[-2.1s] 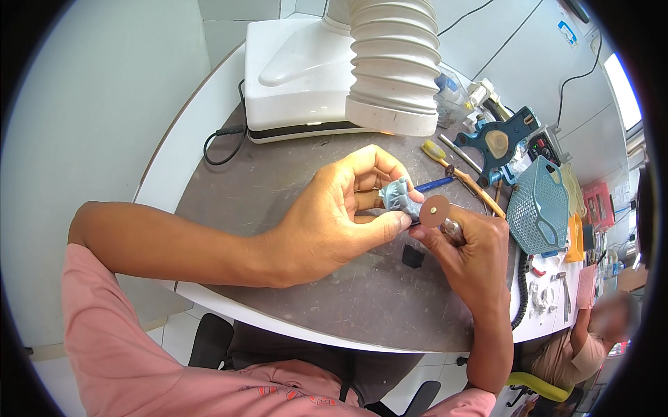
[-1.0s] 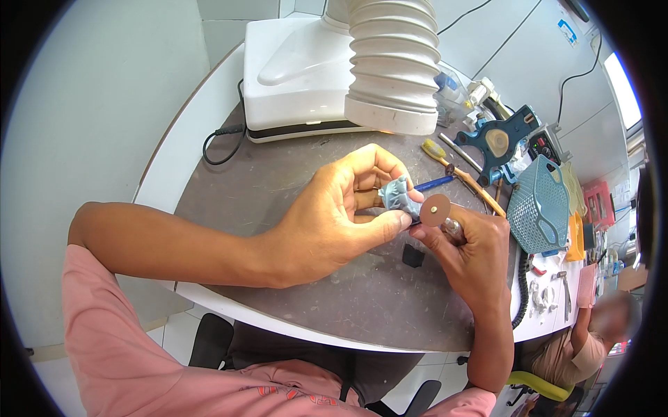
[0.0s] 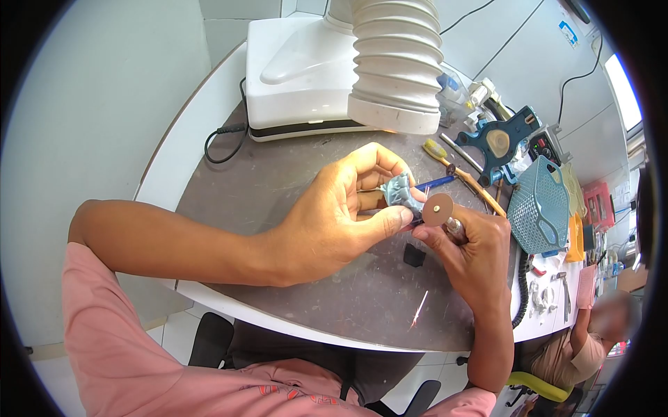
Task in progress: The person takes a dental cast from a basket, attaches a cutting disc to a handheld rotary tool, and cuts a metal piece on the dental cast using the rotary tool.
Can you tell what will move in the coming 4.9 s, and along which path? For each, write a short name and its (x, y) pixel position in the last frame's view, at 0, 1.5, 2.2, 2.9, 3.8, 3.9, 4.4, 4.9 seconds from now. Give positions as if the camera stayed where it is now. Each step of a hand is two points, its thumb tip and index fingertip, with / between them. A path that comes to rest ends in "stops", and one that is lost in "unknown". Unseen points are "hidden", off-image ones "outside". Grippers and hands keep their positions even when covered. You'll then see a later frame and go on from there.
blue dental cast: (402, 196) (415, 199) (416, 198) (410, 198) (405, 197) (404, 198) (405, 197) hidden
rotary tool with cutting disc: (452, 224) (471, 220) (467, 222) (463, 224) (451, 231) stops
left hand: (408, 220)/(407, 186) (415, 203)/(410, 184) (414, 201)/(410, 184) (410, 211)/(414, 178) (413, 219)/(415, 184) stops

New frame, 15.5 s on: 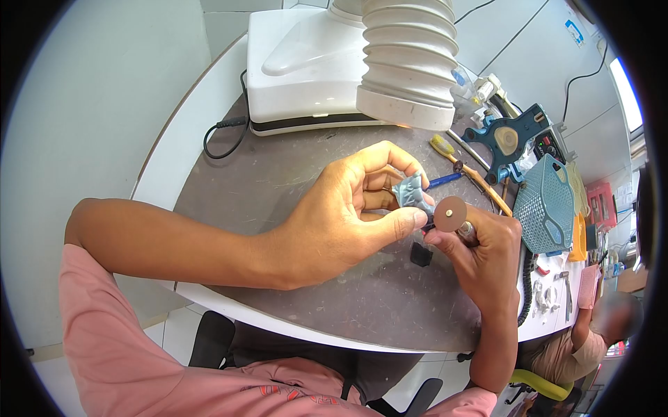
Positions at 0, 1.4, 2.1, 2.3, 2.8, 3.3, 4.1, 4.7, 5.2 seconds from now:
blue dental cast: (413, 196) (411, 196) (430, 202) (426, 201) (422, 205) (409, 200) stops
rotary tool with cutting disc: (466, 229) (462, 228) (487, 218) (485, 220) (464, 233) (460, 230) (461, 229) (460, 228) hidden
left hand: (424, 222)/(422, 186) (422, 219)/(421, 186) (425, 200)/(420, 183) (421, 203)/(421, 183) (423, 208)/(438, 167) (415, 219)/(417, 183) stops
right hand: (417, 240)/(455, 241) (417, 237)/(456, 243) (440, 222)/(477, 235) (438, 227)/(475, 236) (412, 256)/(462, 242) (414, 243)/(458, 241) stops

